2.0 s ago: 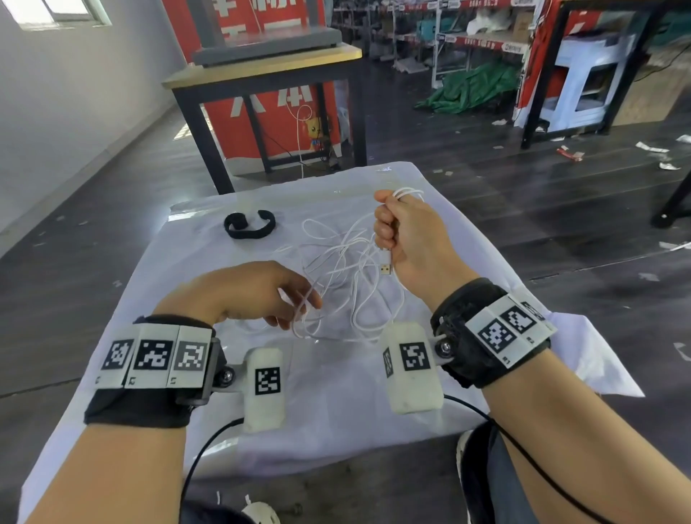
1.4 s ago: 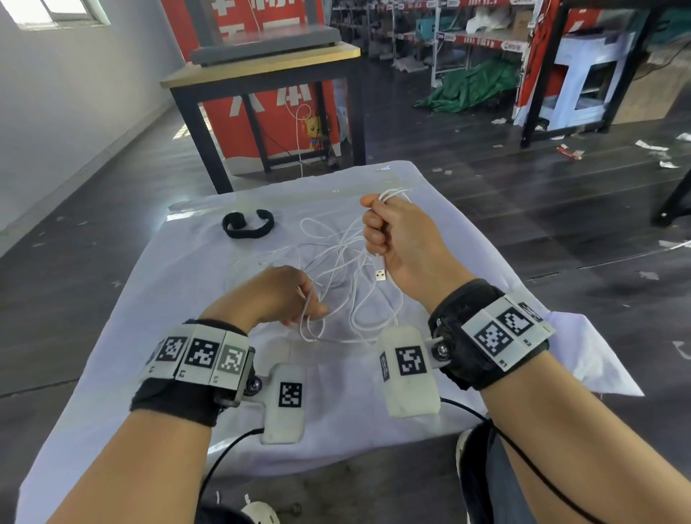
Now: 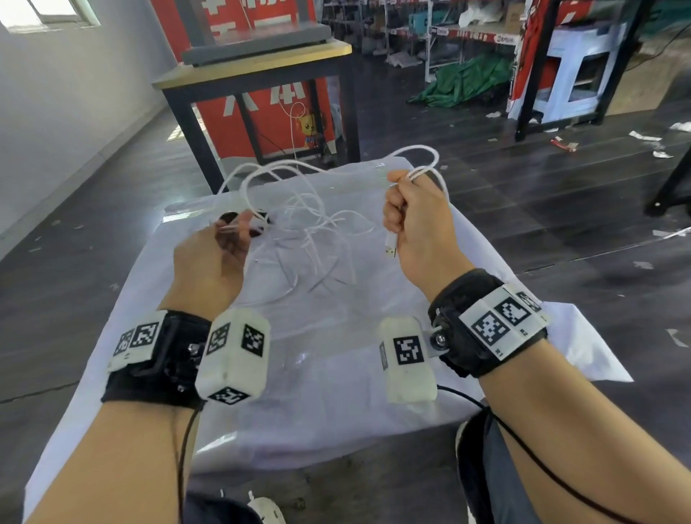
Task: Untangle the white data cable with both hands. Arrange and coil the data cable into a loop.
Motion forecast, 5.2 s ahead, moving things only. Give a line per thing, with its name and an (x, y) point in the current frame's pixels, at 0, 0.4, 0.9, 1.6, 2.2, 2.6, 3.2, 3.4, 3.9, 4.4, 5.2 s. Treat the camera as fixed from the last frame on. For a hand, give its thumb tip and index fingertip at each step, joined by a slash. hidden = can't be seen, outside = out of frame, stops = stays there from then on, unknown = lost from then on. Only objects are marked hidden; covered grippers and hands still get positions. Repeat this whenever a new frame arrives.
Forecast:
white data cable: (318, 221) (300, 239) (309, 237) (319, 243) (323, 233) (340, 228) (346, 231) (349, 238) (349, 233) (345, 225) (328, 245)
left hand: (224, 227)/(227, 221) (214, 267)/(188, 233) (304, 222)/(291, 152) (302, 198)/(313, 222) (307, 203)/(320, 222) (328, 209)/(340, 233) (357, 225)/(349, 252) (369, 255)/(359, 256) (354, 233)/(367, 241) (354, 231)/(352, 265) (316, 284)/(334, 285)
right hand: (401, 190)/(390, 183) (405, 198)/(395, 188) (342, 209)/(326, 212) (352, 183)/(345, 184) (361, 183)/(351, 193) (355, 199)/(317, 217) (352, 211)/(341, 216) (357, 213)/(347, 210) (352, 208)/(340, 207) (348, 195)/(334, 205) (460, 197)/(445, 198)

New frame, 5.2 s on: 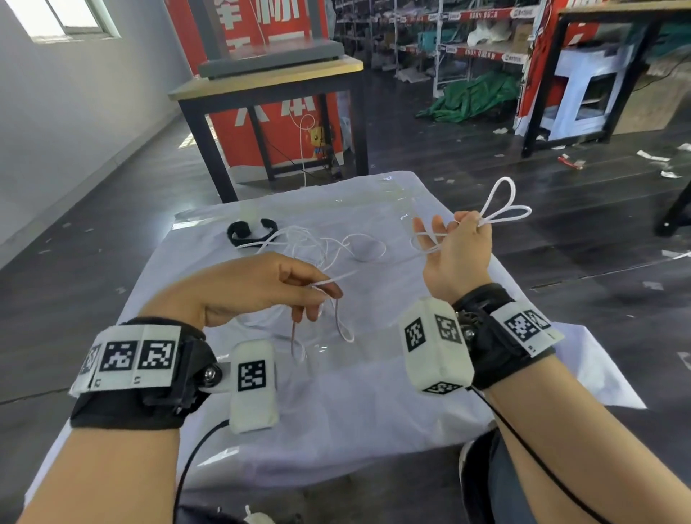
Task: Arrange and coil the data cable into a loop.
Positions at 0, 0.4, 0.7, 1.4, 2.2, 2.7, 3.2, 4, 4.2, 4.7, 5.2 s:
white data cable: (337, 259) (326, 261) (343, 280) (336, 272) (322, 273) (330, 274) (330, 278) (323, 269) (329, 269) (335, 270) (342, 267)
left hand: (324, 298)/(341, 299) (302, 227)/(316, 225) (339, 275)/(354, 275) (338, 237)/(347, 236) (305, 227)/(318, 231) (313, 241)/(328, 241) (312, 238)/(332, 239) (305, 227)/(320, 228) (316, 237)/(333, 243) (303, 285)/(326, 275) (316, 282)/(333, 277)
right hand: (469, 215)/(454, 216) (403, 228)/(392, 237) (366, 246)/(363, 260) (316, 264)/(337, 300) (325, 270)/(323, 303) (326, 269)/(307, 292) (329, 267)/(310, 294) (325, 273)/(329, 299) (357, 218)/(360, 235) (394, 208)/(392, 219) (387, 201)/(393, 213)

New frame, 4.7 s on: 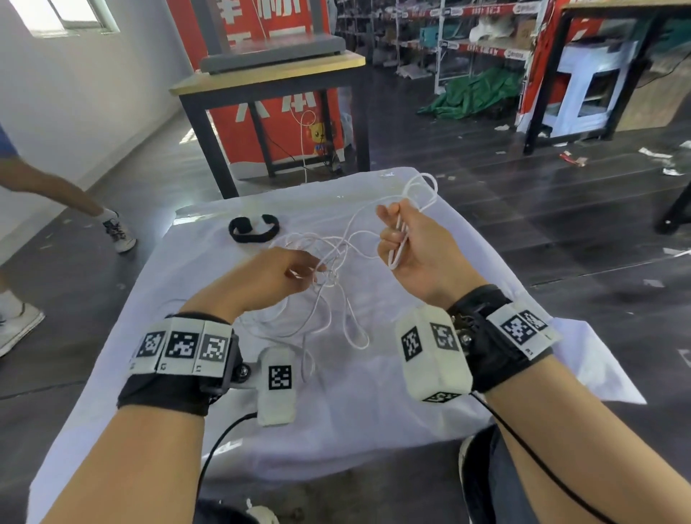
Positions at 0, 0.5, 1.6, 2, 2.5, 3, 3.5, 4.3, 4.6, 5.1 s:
white data cable: (337, 265) (344, 262) (317, 261) (324, 271) (354, 267) (332, 224) (328, 263) (360, 254) (345, 256) (368, 244)
left hand: (305, 280)/(328, 270) (318, 277)/(335, 273) (289, 234)/(304, 240) (271, 265)/(315, 280) (327, 255)/(314, 252) (267, 171)/(277, 175) (239, 263)/(231, 269) (363, 260)/(362, 271) (314, 198)/(333, 202) (375, 240)/(382, 258)
right hand: (396, 203)/(395, 214) (390, 196)/(396, 207) (450, 203)/(439, 215) (432, 202)/(420, 213) (415, 210)/(404, 221) (447, 204)/(441, 216) (427, 208)/(414, 218) (411, 199)/(393, 213) (399, 211)/(387, 229) (364, 249)/(357, 267)

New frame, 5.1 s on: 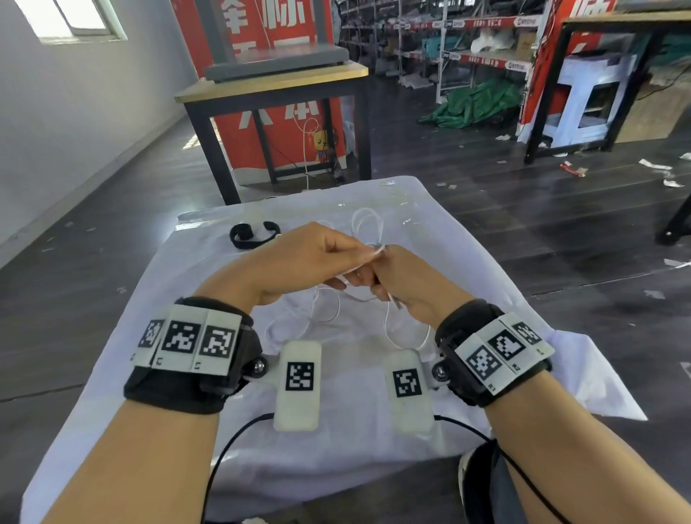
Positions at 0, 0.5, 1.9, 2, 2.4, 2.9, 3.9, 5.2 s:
white data cable: (369, 254) (354, 263) (324, 261) (336, 266) (348, 264) (343, 264) (348, 275) (347, 266)
left hand: (377, 250)/(383, 269) (359, 221)/(368, 241) (289, 185)/(300, 213) (313, 194)/(319, 223) (314, 176)/(325, 207) (329, 178)/(340, 208) (264, 214)/(278, 213) (330, 204)/(325, 192)
right hand: (365, 258)/(358, 276) (355, 239)/(344, 270) (395, 246)/(389, 238) (379, 226)/(375, 226) (342, 238)/(324, 244) (331, 251)/(325, 280) (466, 200)/(454, 217) (350, 244)/(365, 265)

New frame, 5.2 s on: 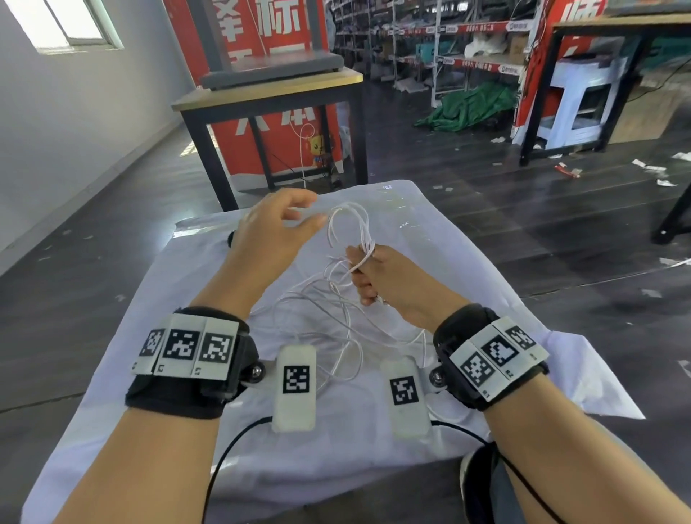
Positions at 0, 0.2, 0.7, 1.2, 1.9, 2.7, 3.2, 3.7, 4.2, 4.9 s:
white data cable: (343, 270) (336, 269) (336, 269) (334, 271) (342, 277) (377, 246) (357, 292) (340, 285) (341, 283) (362, 274)
left hand: (325, 209)/(320, 197) (335, 228)/(340, 230) (278, 192)/(295, 213) (293, 171)/(301, 200) (311, 189)/(316, 218) (324, 193)/(344, 196) (345, 283)/(356, 283) (273, 224)/(282, 213) (214, 234)/(215, 221) (328, 242)/(344, 208)
right hand: (346, 248)/(361, 269) (335, 264)/(350, 281) (340, 257)/(335, 257) (336, 226)/(340, 203) (357, 213)/(333, 236) (374, 195)/(373, 218) (464, 199)/(449, 206) (402, 221)/(398, 232) (427, 215)/(424, 223) (385, 218)/(389, 235)

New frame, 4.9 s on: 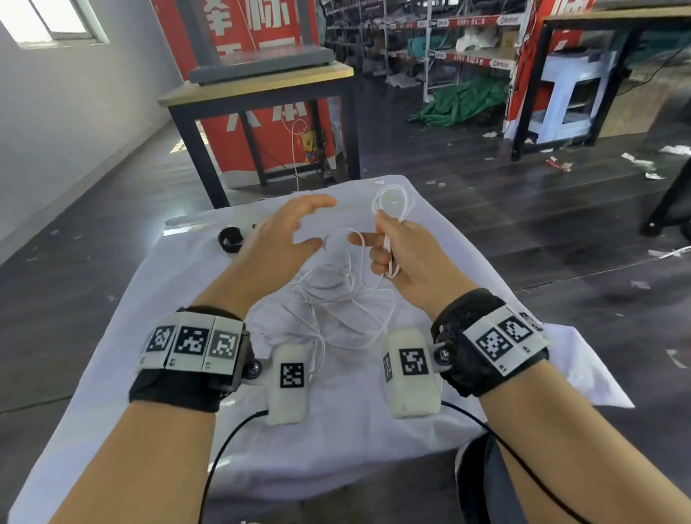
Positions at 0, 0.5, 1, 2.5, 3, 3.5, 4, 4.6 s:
white data cable: (354, 270) (353, 290) (360, 265) (335, 282) (332, 286) (321, 273) (335, 259) (347, 272)
left hand: (320, 238)/(335, 203) (332, 294)/(349, 291) (347, 250)/(358, 258) (313, 255)/(336, 241) (309, 230)/(323, 228) (314, 219)/(325, 221) (297, 206)/(316, 211) (308, 277)/(313, 262)
right hand: (377, 213)/(381, 230) (438, 202)/(420, 203) (354, 233)/(355, 251) (318, 282)/(307, 302) (325, 286)/(304, 304) (319, 274)/(323, 298) (333, 245)/(335, 269) (401, 204)/(396, 212)

